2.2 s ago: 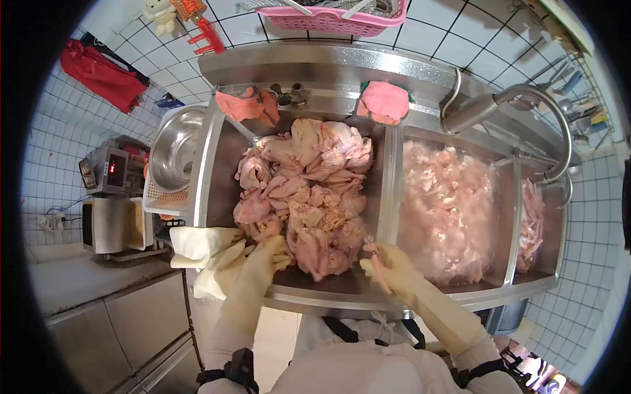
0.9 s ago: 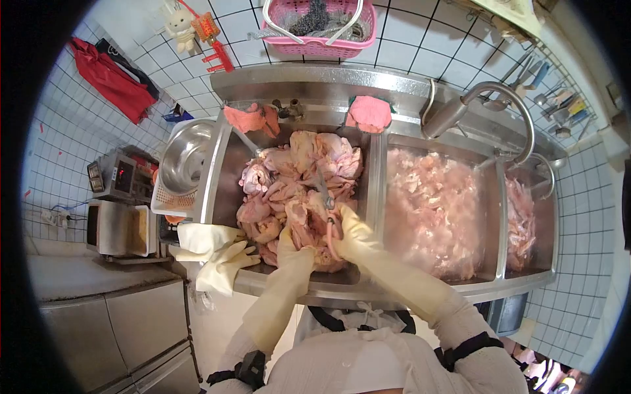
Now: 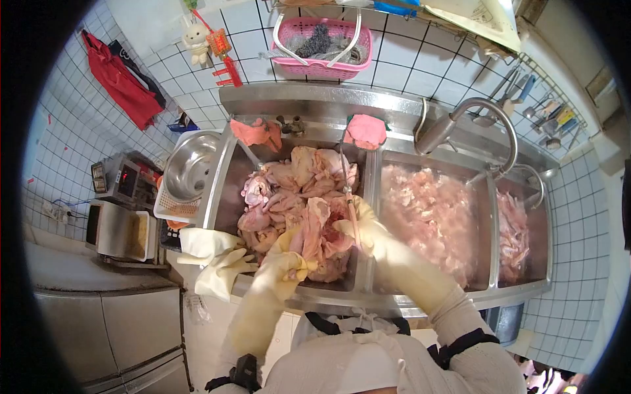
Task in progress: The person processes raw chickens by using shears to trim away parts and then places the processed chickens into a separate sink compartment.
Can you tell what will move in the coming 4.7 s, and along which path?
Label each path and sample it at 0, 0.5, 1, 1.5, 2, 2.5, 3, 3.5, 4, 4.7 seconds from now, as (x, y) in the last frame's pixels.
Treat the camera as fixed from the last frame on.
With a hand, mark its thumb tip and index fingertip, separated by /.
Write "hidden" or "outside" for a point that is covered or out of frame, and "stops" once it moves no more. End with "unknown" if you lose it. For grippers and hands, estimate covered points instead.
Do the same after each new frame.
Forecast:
pink-handled kitchen shears: (348, 191) (339, 184) (352, 210) (350, 235) (343, 244) (337, 242) (323, 252) (324, 259) (319, 251) (338, 226)
split raw chicken: (318, 229) (319, 237) (303, 247) (298, 259) (292, 246) (291, 245) (288, 245) (293, 235) (299, 238) (304, 255)
left hand: (301, 259)/(299, 228) (310, 240)/(306, 214) (282, 256)/(289, 228) (272, 265)/(281, 239) (274, 250)/(279, 230) (269, 244)/(274, 220) (283, 245)/(281, 230) (281, 243)/(275, 222) (284, 248)/(270, 224) (284, 259)/(278, 244)
right hand: (332, 223)/(341, 198) (336, 216)/(338, 195) (359, 245)/(353, 212) (376, 241)/(358, 238) (344, 258)/(340, 259) (331, 247)/(332, 252) (326, 276)/(330, 255) (324, 282)/(330, 268) (320, 274)/(331, 260) (334, 236)/(344, 227)

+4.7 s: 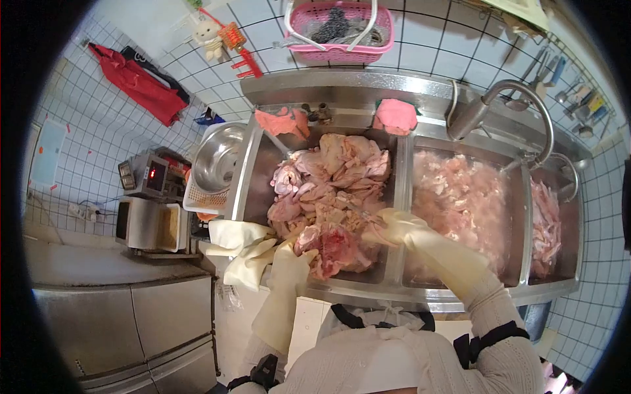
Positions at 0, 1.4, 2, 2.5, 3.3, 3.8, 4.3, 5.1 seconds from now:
pink-handled kitchen shears: (368, 218) (353, 236) (356, 235) (368, 233) (353, 235) (351, 230) (382, 213) (365, 211)
split raw chicken: (332, 247) (327, 242) (326, 238) (321, 239) (323, 243) (321, 237) (311, 231) (315, 239)
left hand: (313, 251)/(306, 236) (315, 250)/(303, 219) (313, 252)/(298, 221) (301, 247)/(297, 225) (302, 247)/(298, 229) (300, 250)/(294, 226) (300, 243)/(291, 235) (298, 231)/(295, 221)
right hand: (363, 228)/(374, 218) (365, 256)/(367, 236) (365, 254)/(366, 238) (375, 240)/(373, 234) (364, 246)/(368, 240) (352, 223)/(360, 229) (355, 225)/(364, 216) (371, 238)/(374, 217)

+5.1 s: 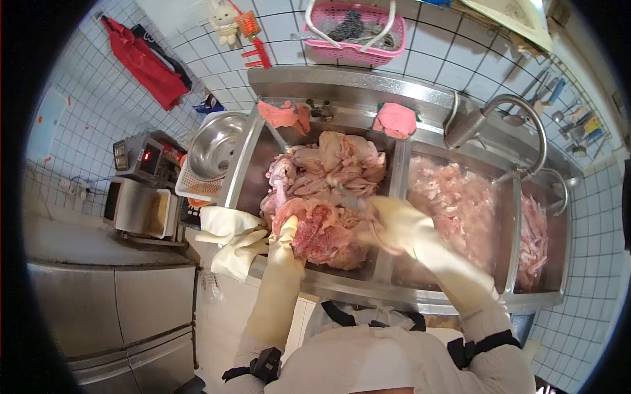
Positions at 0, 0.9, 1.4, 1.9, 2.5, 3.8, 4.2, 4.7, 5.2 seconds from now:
pink-handled kitchen shears: (362, 206) (365, 224) (336, 222) (343, 231) (361, 227) (374, 236) (374, 237) (376, 230) (358, 212)
split raw chicken: (311, 230) (308, 231) (310, 219) (297, 225) (308, 236) (327, 253) (337, 253) (345, 254) (354, 247)
left hand: (294, 220)/(292, 211) (292, 231)/(283, 216) (301, 225)/(289, 222) (273, 224)/(266, 214) (288, 247)/(280, 224) (285, 246)/(294, 227) (294, 244)/(306, 224) (300, 251)/(311, 231) (322, 255)/(317, 236)
right hand: (366, 232)/(370, 212) (369, 238)/(374, 230) (325, 227)/(323, 232) (347, 260)/(354, 234) (369, 249)/(372, 213) (386, 255)/(386, 227) (383, 260)/(384, 230) (386, 242)/(387, 221) (357, 214)/(350, 216)

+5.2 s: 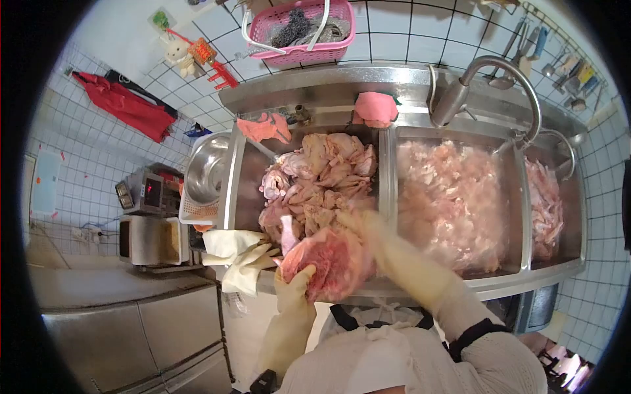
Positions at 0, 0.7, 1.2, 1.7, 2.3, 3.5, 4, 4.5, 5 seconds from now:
pink-handled kitchen shears: (348, 214) (338, 241) (331, 230) (340, 237) (420, 215) (556, 225) (384, 233) (359, 188) (359, 192)
split raw chicken: (325, 263) (310, 271) (296, 258) (289, 234) (352, 226) (545, 203) (543, 211) stops
split raw chicken: hidden hidden hidden hidden hidden (323, 225) (320, 221) (315, 205) (331, 220)
left hand: (309, 268)/(302, 249) (288, 262)/(291, 247) (277, 256)/(275, 240) (275, 221)/(270, 212) (317, 219)/(331, 204) (301, 236)/(299, 237) (319, 223)/(309, 212) (313, 222)/(314, 226) (338, 237)/(331, 230)
right hand: (346, 216)/(342, 219) (356, 253)/(349, 238) (331, 229)/(339, 232) (344, 257)/(344, 245) (406, 234)/(416, 211) (546, 229)/(549, 227) (383, 256)/(391, 241) (344, 206)/(343, 196) (347, 218)/(355, 196)

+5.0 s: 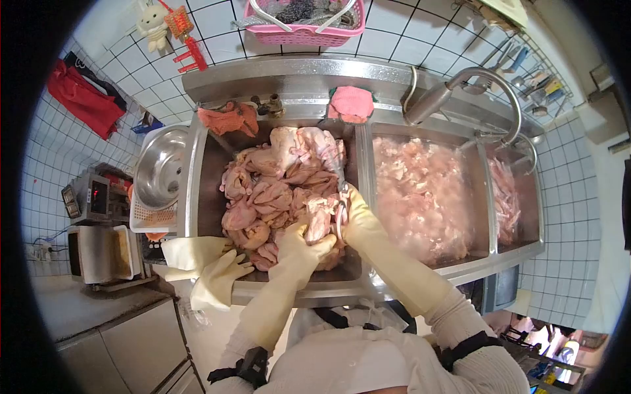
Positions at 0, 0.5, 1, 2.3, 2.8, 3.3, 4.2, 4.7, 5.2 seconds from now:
pink-handled kitchen shears: (342, 188) (344, 181) (351, 199) (342, 258) (334, 243) (337, 251) (329, 259) (328, 255) (335, 246)
split raw chicken: (317, 219) (316, 232) (315, 247) (279, 251) (274, 252) (286, 258) (290, 272) (300, 279) (289, 270)
left hand: (332, 237)/(320, 230) (306, 239)/(297, 212) (281, 251)/(301, 227) (261, 239)/(264, 230) (266, 238)/(260, 224) (273, 243)/(277, 235) (263, 249)/(270, 251) (280, 256)/(276, 245) (279, 267)/(268, 236)
right hand: (330, 216)/(337, 193) (330, 224)/(336, 190) (338, 243)/(324, 210) (345, 275)/(339, 256) (342, 276)/(339, 241) (341, 267)/(340, 249) (340, 290)/(329, 258) (339, 275)/(330, 248) (333, 258)/(332, 243)

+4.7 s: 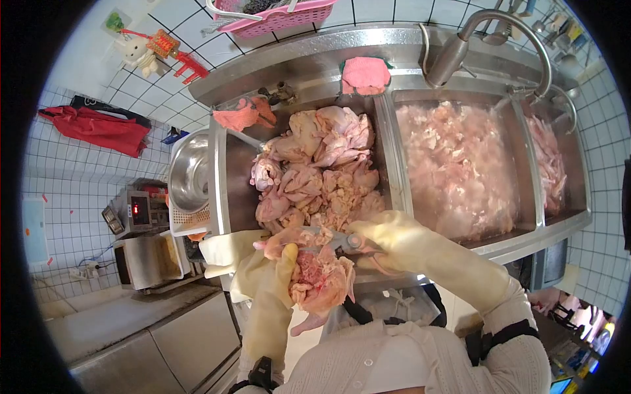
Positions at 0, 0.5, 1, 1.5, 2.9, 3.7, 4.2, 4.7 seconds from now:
pink-handled kitchen shears: (352, 241) (362, 230) (361, 202) (363, 225) (357, 221) (375, 228) (375, 222) (349, 182)
split raw chicken: (315, 272) (306, 263) (312, 259) (290, 247) (295, 243) (303, 257) (326, 252) (308, 263)
left hand: (294, 249)/(296, 237) (300, 259)/(285, 229) (294, 244)/(291, 233) (274, 241)/(271, 234) (279, 240)/(280, 218) (289, 262)/(295, 232) (318, 253)/(314, 227) (291, 262)/(273, 244)
right hand: (365, 262)/(354, 234) (359, 243)/(359, 227) (354, 216)/(358, 219) (357, 214)/(359, 229) (373, 240)/(371, 219) (382, 242)/(383, 227) (374, 237)/(370, 223) (343, 178)/(332, 189)

